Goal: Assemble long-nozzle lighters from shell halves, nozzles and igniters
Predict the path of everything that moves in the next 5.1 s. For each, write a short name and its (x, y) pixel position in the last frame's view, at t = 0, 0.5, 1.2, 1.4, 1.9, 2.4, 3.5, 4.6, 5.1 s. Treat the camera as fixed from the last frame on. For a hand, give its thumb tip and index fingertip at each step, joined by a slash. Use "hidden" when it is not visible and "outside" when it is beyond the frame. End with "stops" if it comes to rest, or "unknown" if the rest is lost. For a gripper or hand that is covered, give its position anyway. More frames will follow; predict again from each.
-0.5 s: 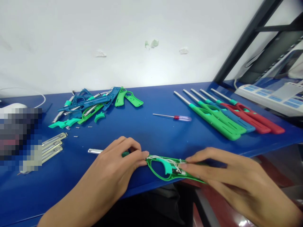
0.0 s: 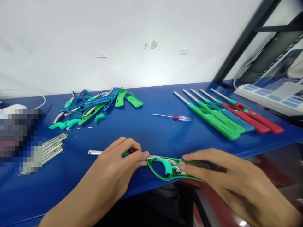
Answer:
green lighter body with metal nozzle: (160, 166) (161, 166) (161, 167) (161, 167) (173, 166) (178, 169) (166, 161) (178, 174) (168, 160)
left hand: (140, 158)/(149, 159) (141, 159)/(149, 158) (142, 159)/(150, 159) (143, 158)/(150, 157) (160, 165)/(176, 161) (173, 165)/(176, 174) (158, 164)/(183, 171) (176, 166)/(181, 171) (166, 166)/(182, 168)
right hand: (203, 174)/(177, 166) (194, 192)/(186, 164) (197, 184)/(183, 168) (197, 184)/(184, 170) (197, 181)/(184, 167) (199, 182)/(184, 168) (196, 181)/(184, 168) stops

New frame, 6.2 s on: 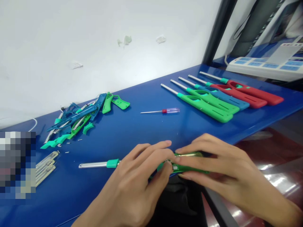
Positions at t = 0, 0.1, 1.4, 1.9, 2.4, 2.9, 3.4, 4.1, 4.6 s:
green lighter body with metal nozzle: (161, 166) (161, 165) (152, 165) (152, 163) (151, 164) (151, 164) (155, 160) (161, 164) (161, 163)
left hand: (163, 167)/(178, 169) (165, 166)/(178, 171) (125, 161)/(130, 168) (125, 161)/(131, 167) (122, 160)/(126, 170) (124, 161)/(128, 161) (139, 167)/(164, 167) (134, 159)/(151, 165) (140, 158)/(154, 164)
right hand: (185, 174)/(172, 160) (185, 173)/(172, 161) (191, 171)/(176, 160) (193, 172)/(177, 161) (190, 173)/(175, 161) (189, 173)/(175, 160) (187, 176)/(174, 163) (185, 170)/(173, 159) (183, 169)/(171, 157)

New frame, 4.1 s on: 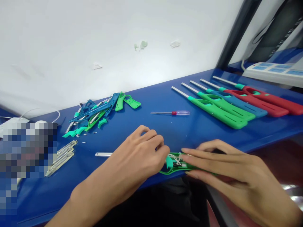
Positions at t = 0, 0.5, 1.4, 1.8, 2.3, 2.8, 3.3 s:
green lighter body with metal nozzle: (169, 162) (169, 161) (168, 160) (171, 161) (174, 161) (164, 157) (151, 155)
left hand: (144, 154)/(159, 162) (150, 154)/(162, 161) (156, 158)/(165, 161) (167, 167)/(167, 169) (170, 172)/(172, 158) (168, 167)/(165, 154) (143, 160)/(148, 144)
right hand: (193, 170)/(182, 159) (191, 170)/(180, 156) (192, 170)/(179, 156) (193, 170)/(180, 153) (192, 169)/(179, 155) (186, 163)/(174, 151) (156, 124)/(152, 116)

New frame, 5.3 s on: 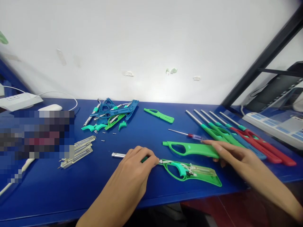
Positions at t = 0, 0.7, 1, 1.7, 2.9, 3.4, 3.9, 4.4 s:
smooth green shell half: (192, 149) (196, 167) (195, 172) (194, 171) (195, 173) (197, 173) (195, 175) (192, 174)
left hand: (144, 163)/(160, 164) (145, 163)/(160, 166) (149, 161)/(160, 160) (141, 162)/(165, 162) (141, 165)/(164, 160) (142, 163)/(163, 158) (141, 164)/(164, 159) (141, 164)/(165, 164)
right hand: (211, 147)/(204, 142) (214, 175)/(210, 160) (212, 181)/(208, 165) (207, 182)/(204, 164) (213, 189)/(209, 169) (215, 187)/(212, 167) (213, 188)/(209, 169) (200, 186)/(193, 177)

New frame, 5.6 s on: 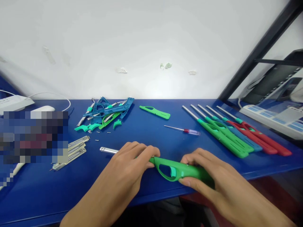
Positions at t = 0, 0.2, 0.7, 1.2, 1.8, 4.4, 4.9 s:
green lighter body with metal nozzle: (166, 170) (163, 165) (151, 157) (142, 165) (142, 165) (156, 157) (172, 170)
smooth green shell half: (184, 171) (181, 171) (171, 169) (163, 176) (163, 172) (163, 195) (173, 199)
left hand: (144, 159)/(157, 159) (140, 154)/(161, 147) (146, 149)/(151, 136) (136, 151)/(144, 157) (136, 148)/(144, 150) (151, 144)/(168, 159) (172, 157)/(180, 176)
right hand: (183, 175)/(180, 167) (177, 176)/(175, 174) (166, 175)/(163, 172) (160, 183)/(159, 168) (165, 181)/(161, 168) unknown

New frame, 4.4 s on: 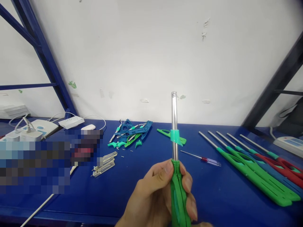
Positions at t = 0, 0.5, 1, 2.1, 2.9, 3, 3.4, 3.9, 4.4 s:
green lighter body with metal nozzle: (177, 173) (189, 191) (188, 186) (187, 187) (188, 186) (188, 186) (188, 186) (189, 188) (191, 190)
smooth green shell half: (182, 202) (191, 217) (191, 211) (188, 212) (189, 213) (189, 213) (190, 213) (191, 215) (193, 217)
left hand: (173, 162)/(185, 177) (189, 179)/(198, 201) (186, 173)/(194, 189) (186, 173)/(194, 190) (186, 172)/(197, 188) (186, 172)/(196, 187) (185, 171)/(195, 187) (187, 173)/(197, 190) (189, 177)/(199, 194)

